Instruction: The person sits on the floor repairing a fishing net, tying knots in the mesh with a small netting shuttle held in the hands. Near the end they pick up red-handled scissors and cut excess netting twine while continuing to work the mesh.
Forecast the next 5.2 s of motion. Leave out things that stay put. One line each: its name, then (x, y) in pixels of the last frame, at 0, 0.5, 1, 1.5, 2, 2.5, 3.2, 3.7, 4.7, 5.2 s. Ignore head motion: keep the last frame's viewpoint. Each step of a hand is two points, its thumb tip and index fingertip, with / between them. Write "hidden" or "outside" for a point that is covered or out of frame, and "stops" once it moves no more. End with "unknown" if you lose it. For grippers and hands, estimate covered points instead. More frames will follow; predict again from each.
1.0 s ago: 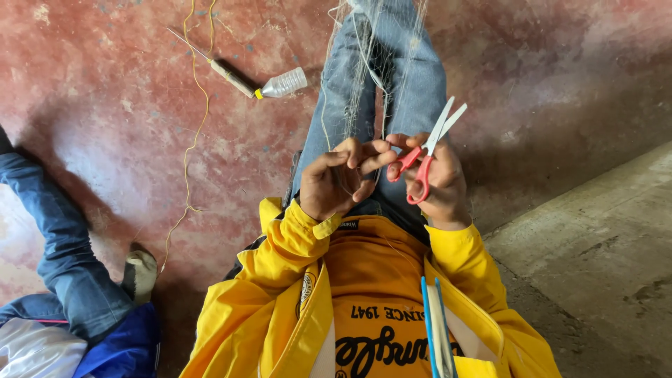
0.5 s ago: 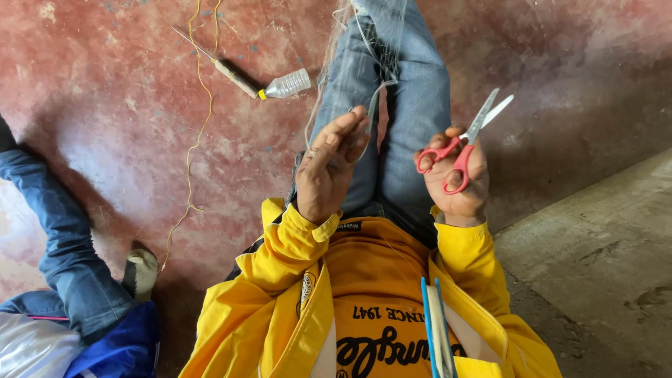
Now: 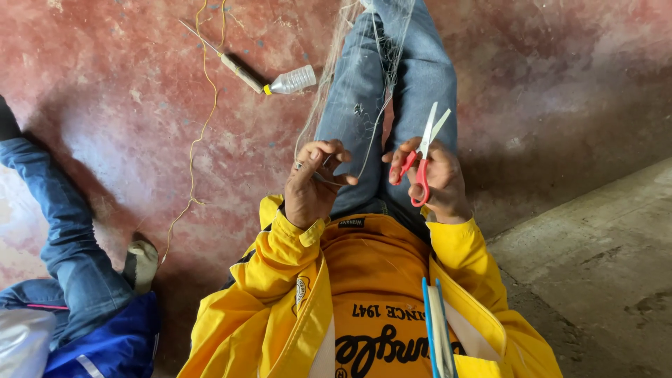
red-handled scissors: (423, 154) (389, 145) (408, 141) (411, 145) (411, 142) (402, 144) (433, 155) (404, 192) (389, 191) (387, 190)
fishing net: (355, 89) (356, 92) (361, 92) (365, 94) (362, 97) (355, 98) (361, 103) (357, 100) (370, 102) (367, 102)
left hand: (316, 153)/(329, 150) (324, 159)/(337, 148) (325, 158)/(336, 155) (336, 171)/(336, 169) (331, 165)/(335, 163) (329, 165)/(335, 164) (350, 181)/(338, 184) (346, 180)/(327, 180) (368, 182)/(345, 182) (372, 181)/(349, 183)
right hand: (409, 192)/(405, 146) (393, 188)/(365, 138) (411, 182)/(392, 131) (406, 185)/(395, 136) (410, 184)/(395, 135) (403, 189)/(383, 136) (436, 200)/(420, 152) (402, 232)/(389, 186) (392, 194)/(384, 177) (388, 191)/(386, 172)

